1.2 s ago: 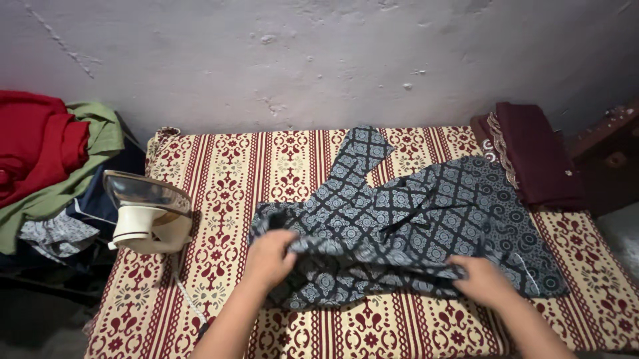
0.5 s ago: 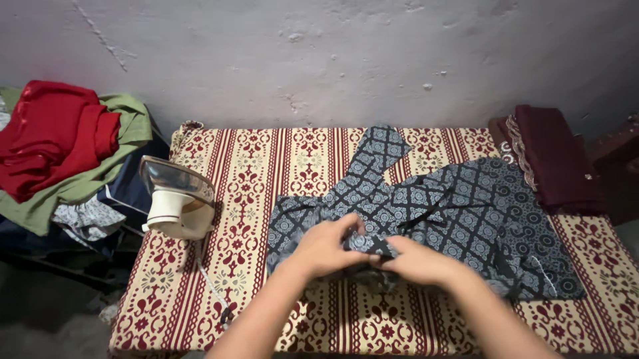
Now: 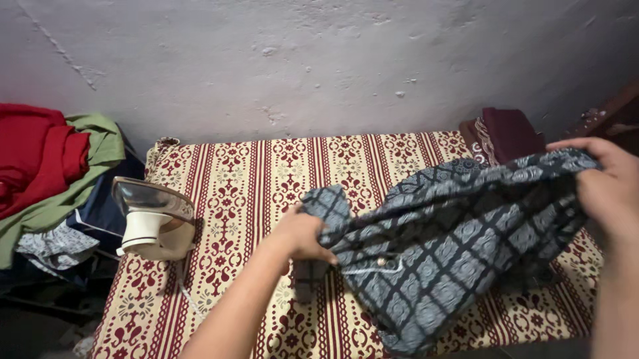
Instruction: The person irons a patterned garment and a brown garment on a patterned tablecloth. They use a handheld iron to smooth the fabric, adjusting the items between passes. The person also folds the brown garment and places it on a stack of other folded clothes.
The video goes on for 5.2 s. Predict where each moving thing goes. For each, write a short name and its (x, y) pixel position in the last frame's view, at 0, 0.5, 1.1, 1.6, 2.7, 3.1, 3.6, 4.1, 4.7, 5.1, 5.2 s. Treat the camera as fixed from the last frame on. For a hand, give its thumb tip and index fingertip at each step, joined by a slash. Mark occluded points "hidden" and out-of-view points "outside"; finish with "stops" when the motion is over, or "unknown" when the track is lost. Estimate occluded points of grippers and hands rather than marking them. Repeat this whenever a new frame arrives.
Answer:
blue and black patterned garment: (454, 239) (489, 119) (420, 207) (398, 217) (337, 196) (328, 197) (347, 211) (340, 206) (349, 190) (314, 200) (290, 208)
left hand: (333, 263)/(319, 236) (271, 51)/(279, 45) (277, 262)/(274, 245) (264, 264)/(259, 252) (231, 328)/(218, 309) (197, 315)/(186, 303) (257, 297)/(246, 280) (203, 280)/(179, 277) (231, 298)/(231, 288) (219, 289)/(211, 279) (191, 283)/(184, 276)
right hand: (567, 182)/(544, 156) (621, 67)/(638, 24) (448, 257)/(443, 223) (346, 244)/(337, 221) (303, 221)/(282, 202) (299, 217)/(271, 207) (330, 158)/(323, 150) (310, 135)/(312, 114) (352, 216)/(322, 194) (288, 211)/(279, 191) (245, 220)/(235, 200)

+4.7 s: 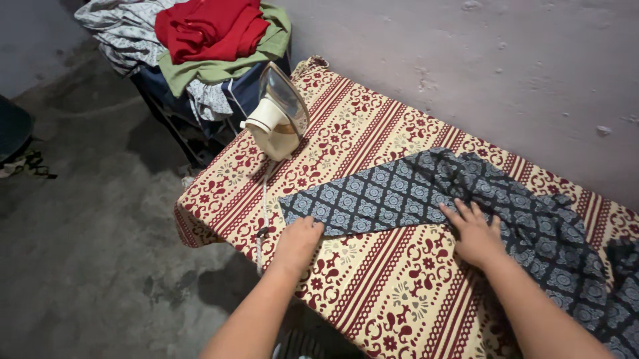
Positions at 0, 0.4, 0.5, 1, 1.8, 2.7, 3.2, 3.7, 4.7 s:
blue and black patterned garment: (514, 221) (477, 207) (458, 200) (405, 121) stops
cream handheld iron: (277, 113) (277, 113) (277, 113) (296, 93) (302, 96) (360, 148) (411, 196) (418, 186) (367, 212)
left hand: (313, 237)/(317, 230) (313, 224)/(311, 212) (296, 204)/(293, 195) (243, 159)/(241, 155) (254, 154)/(254, 152) (267, 166)/(266, 155) (318, 215)/(328, 170) (317, 215)/(328, 167) (310, 215)/(310, 155)
right hand: (459, 244)/(442, 204) (402, 199)/(403, 176) (363, 183)/(364, 160) (260, 108)/(306, 91) (300, 102)/(309, 97) (344, 123)/(361, 127) (408, 171)/(430, 178) (405, 170)/(423, 168) (360, 201)/(376, 196)

